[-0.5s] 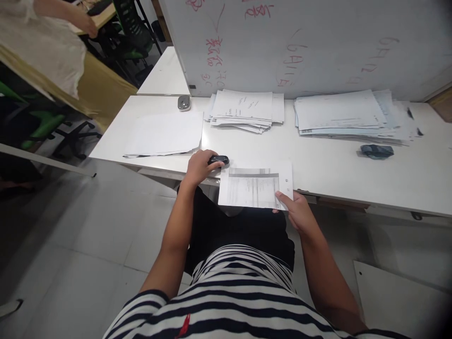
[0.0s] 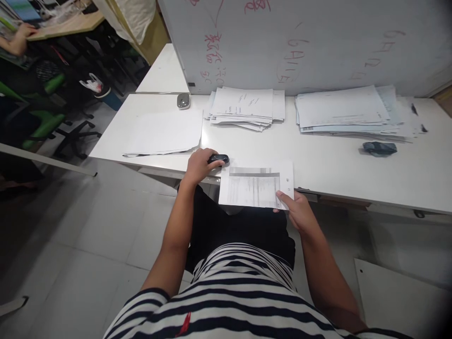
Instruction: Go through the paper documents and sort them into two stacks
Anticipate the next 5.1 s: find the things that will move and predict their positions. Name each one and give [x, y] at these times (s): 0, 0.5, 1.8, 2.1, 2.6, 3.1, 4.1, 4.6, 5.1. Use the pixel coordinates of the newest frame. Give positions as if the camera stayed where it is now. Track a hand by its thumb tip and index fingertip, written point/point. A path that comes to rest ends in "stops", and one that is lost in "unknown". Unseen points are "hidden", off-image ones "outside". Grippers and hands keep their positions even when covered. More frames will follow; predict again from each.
white printed paper document with gray table: [256, 185] [257, 185] [257, 185] [257, 185] [257, 185] [256, 185] [281, 171] [245, 105] [251, 110]
right hand: [277, 192]/[273, 192] [277, 192]/[274, 192] [277, 192]/[273, 193] [277, 192]/[273, 192] [277, 192]/[273, 193] [276, 191]/[273, 192] [299, 178]/[298, 178] [271, 102]/[278, 98] [273, 121]/[286, 107]

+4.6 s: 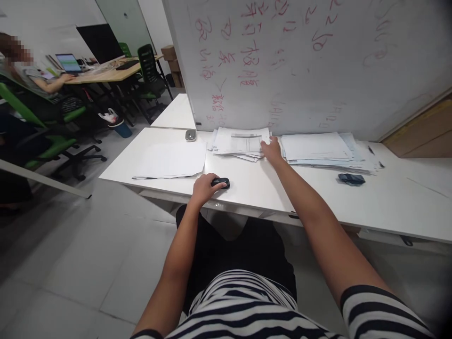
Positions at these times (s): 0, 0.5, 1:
right hand: [263, 140]/[268, 137] [265, 154]/[275, 144] [240, 155]/[239, 151]

